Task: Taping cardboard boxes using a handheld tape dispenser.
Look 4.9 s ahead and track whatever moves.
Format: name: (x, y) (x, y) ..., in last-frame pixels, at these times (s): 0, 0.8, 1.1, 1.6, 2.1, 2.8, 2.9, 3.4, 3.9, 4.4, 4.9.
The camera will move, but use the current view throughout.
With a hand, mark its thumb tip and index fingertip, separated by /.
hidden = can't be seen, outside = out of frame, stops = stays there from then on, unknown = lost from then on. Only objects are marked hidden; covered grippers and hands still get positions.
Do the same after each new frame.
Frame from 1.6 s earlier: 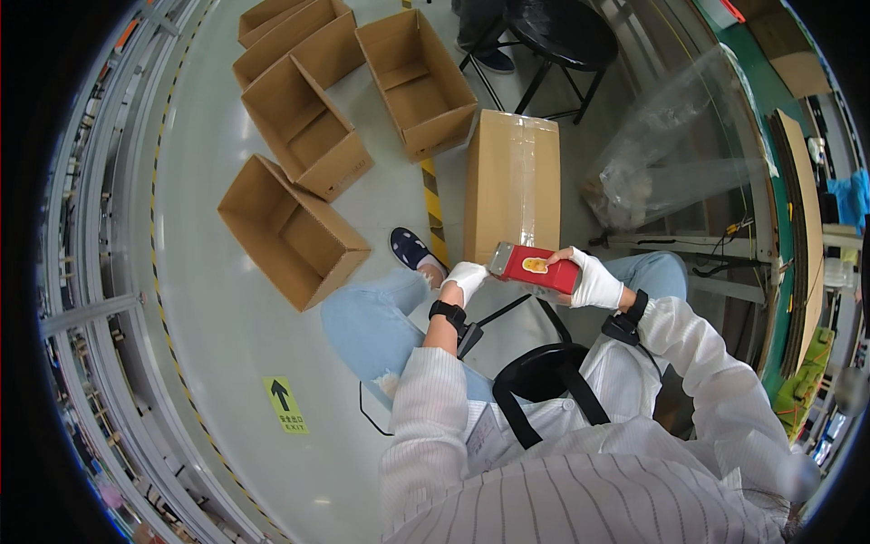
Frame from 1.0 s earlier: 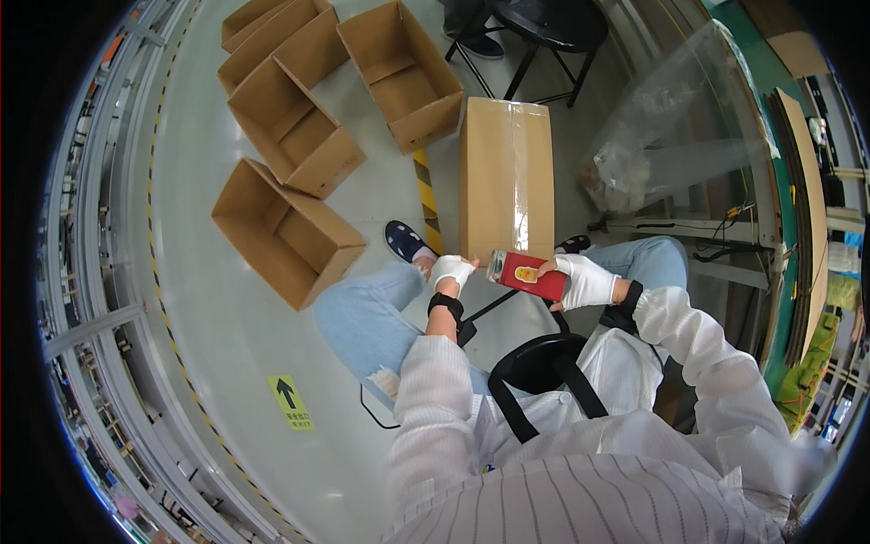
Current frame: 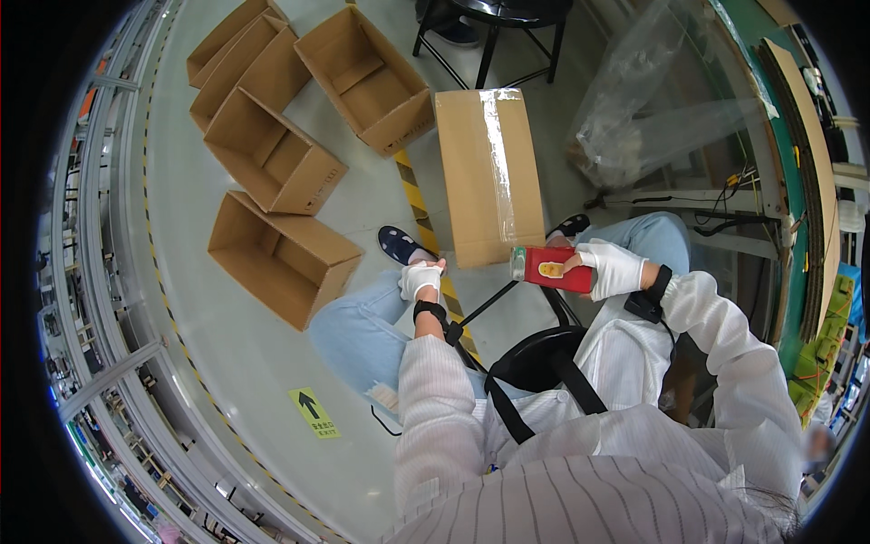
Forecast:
left hand: (442, 262)/(434, 268) (440, 262)/(432, 269) (441, 262)/(434, 268) (431, 261)/(424, 268) (438, 264)/(435, 271) (439, 266)/(436, 272) (434, 268)/(432, 273) (439, 266)/(435, 272) (441, 267)/(435, 271) (427, 269)/(405, 273) (497, 275)/(497, 250)
right hand: (586, 295)/(567, 272) (594, 289)/(576, 268) (592, 287)/(573, 266) (594, 287)/(574, 265) (593, 291)/(574, 269) (589, 282)/(570, 262) (586, 282)/(567, 262) (583, 285)/(564, 262) (579, 281)/(563, 260) stops

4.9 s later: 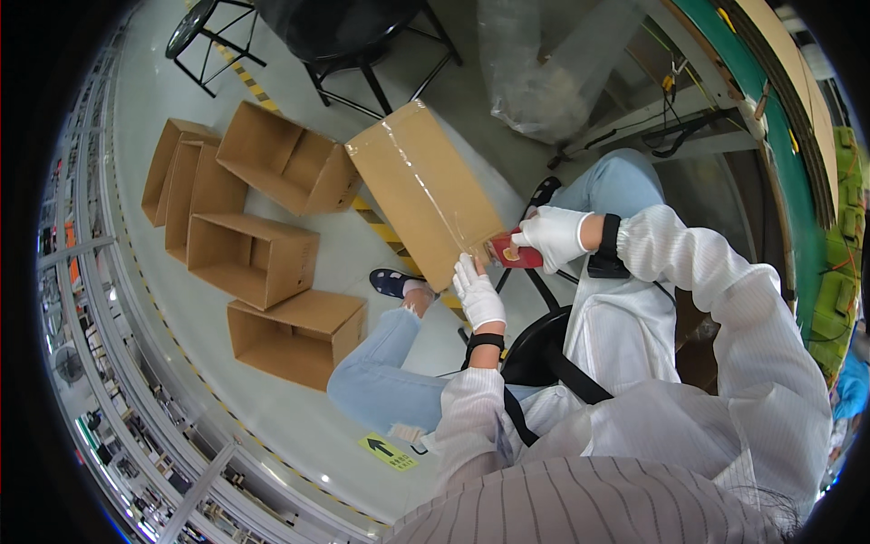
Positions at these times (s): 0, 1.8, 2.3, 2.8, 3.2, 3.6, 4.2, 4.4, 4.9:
red tape dispenser: (514, 250) (522, 237) (564, 212) (645, 163) (815, 233) stops
taped cardboard box: (426, 193) (426, 193) (426, 193) (426, 193) (426, 193) (426, 193) (420, 197) (441, 182) (474, 212)
left hand: (482, 280)/(471, 257) (488, 269)/(496, 245) (488, 266)/(499, 242) (494, 252)/(489, 248) (475, 214)/(462, 206) (393, 259)/(398, 264) (387, 288)/(412, 288) (387, 267)/(398, 271) (394, 219)/(382, 213)
right hand: (548, 263)/(526, 246) (539, 253)/(526, 239) (530, 253)/(525, 246) (641, 222)/(646, 185) (790, 272)/(811, 258) (606, 208)/(594, 196) (492, 245)/(491, 231) (498, 224)/(508, 202) (504, 196)/(504, 156)

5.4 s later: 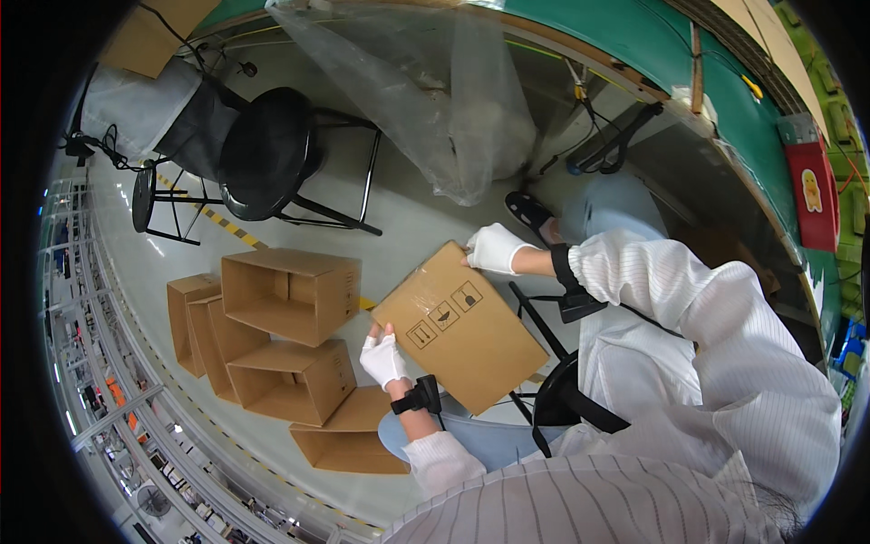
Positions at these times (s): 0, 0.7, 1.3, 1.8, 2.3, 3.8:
left hand: (391, 325)/(377, 322) (381, 328)/(361, 318) (384, 332)/(363, 322) (405, 320)/(367, 321) (375, 323)/(364, 321) (379, 297)/(356, 283)
right hand: (466, 264)/(471, 255) (451, 269)/(441, 238) (455, 276)/(434, 246) (458, 277)/(435, 246) (447, 268)/(438, 254) (414, 293)/(389, 268)

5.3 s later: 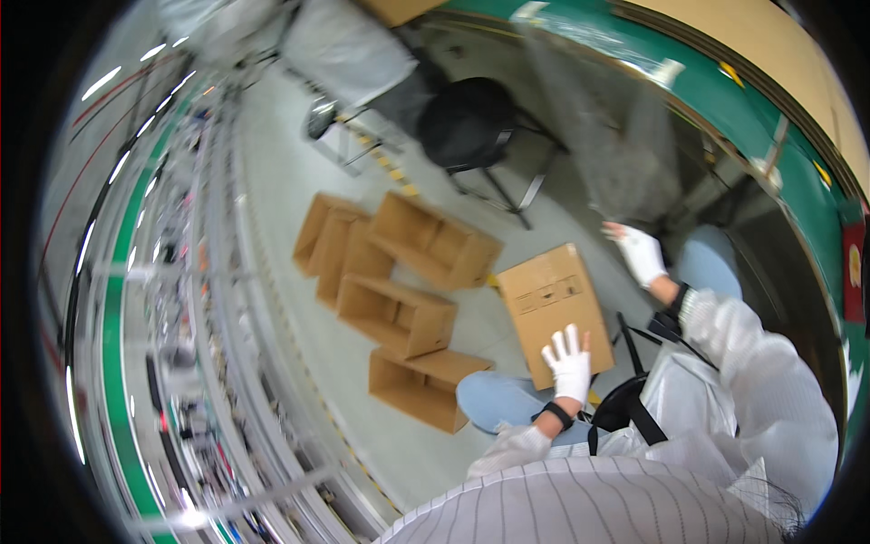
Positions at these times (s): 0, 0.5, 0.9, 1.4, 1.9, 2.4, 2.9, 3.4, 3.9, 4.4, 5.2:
taped cardboard box: (555, 313) (488, 306) (368, 390) (391, 477) (417, 439) stops
foldable cardboard box: (754, 54) (754, 54) (754, 54) (754, 54) (754, 54) (754, 54) (754, 54) (810, 81) (817, 80) hidden (848, 294)
left hand: (580, 359)/(580, 330) (441, 352)/(424, 329) (388, 490)/(378, 486) (456, 489)/(448, 503) (519, 455)/(517, 453) (567, 331)/(563, 325) (625, 224)/(626, 216) (617, 29)/(629, 34) outside (602, 144)/(610, 126) (520, 348)/(514, 324)
right hand: (613, 232)/(603, 228) (659, 210)/(647, 203) (645, 202)/(633, 201) (654, 209)/(644, 211) (653, 216)/(644, 219) (649, 269)/(637, 273) unknown

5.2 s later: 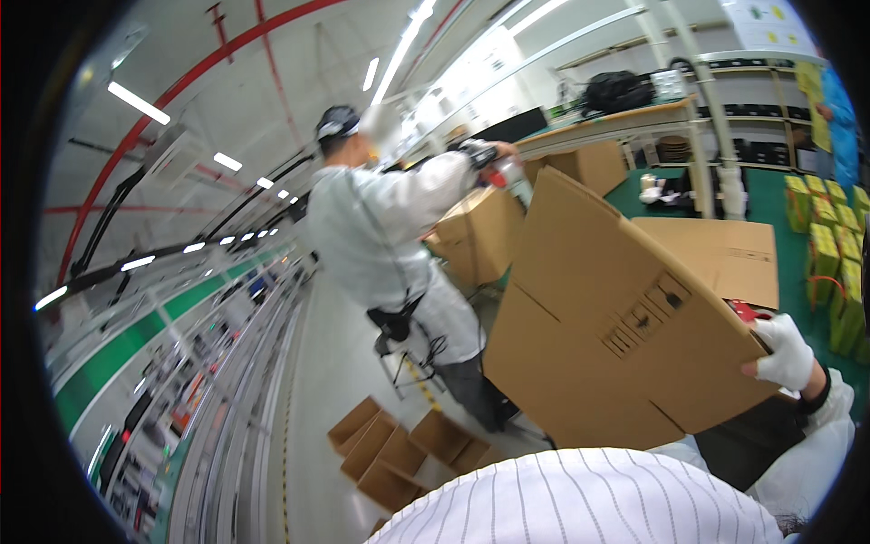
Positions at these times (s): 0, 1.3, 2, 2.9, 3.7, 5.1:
foldable cardboard box: (618, 326) (556, 509) (542, 520) (539, 513) (514, 528) (548, 513)
left hand: (518, 470)/(515, 465) (485, 528)/(483, 524) (543, 518)/(533, 521) (540, 514)/(522, 518) (470, 539)/(446, 528) (516, 539)/outside
right hand: (744, 374)/(741, 344) (638, 455)/(614, 451) (586, 503)/(584, 497) (543, 468)/(543, 465) (543, 472)/(539, 474) (580, 483)/(582, 455)

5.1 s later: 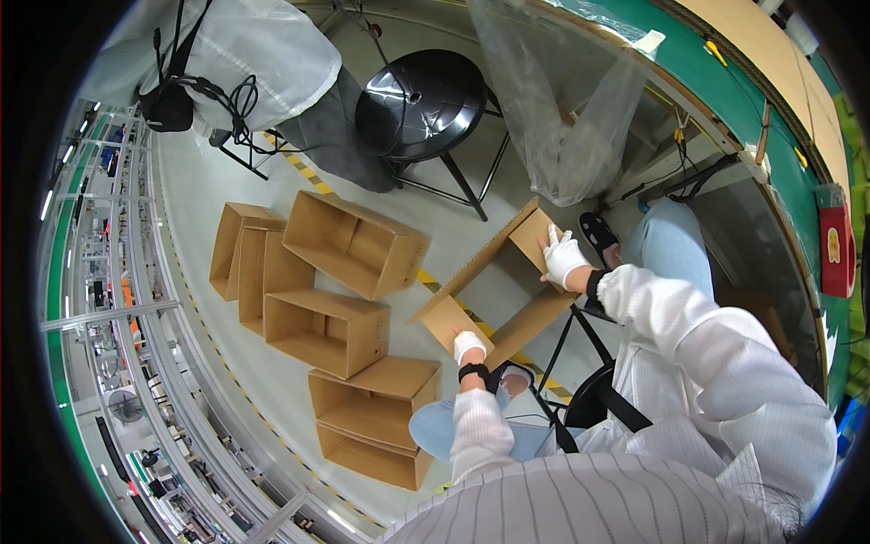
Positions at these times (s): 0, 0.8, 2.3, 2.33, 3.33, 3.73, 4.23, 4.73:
foldable cardboard box: (500, 290) (532, 292) (516, 281) stops
left hand: (472, 335)/(473, 343) (461, 310)/(466, 286) (480, 323)/(443, 334) (481, 321)/(445, 333) (482, 328)/(450, 325) (479, 325)/(451, 331) (470, 328)/(452, 328) (472, 329)/(455, 327)
right hand: (553, 279)/(553, 234) (579, 283)/(569, 249) (559, 263)/(583, 221) (559, 264)/(583, 222) (574, 252)/(579, 229) (575, 248)/(581, 228) (580, 242)/(580, 226) (584, 240)/(582, 226)

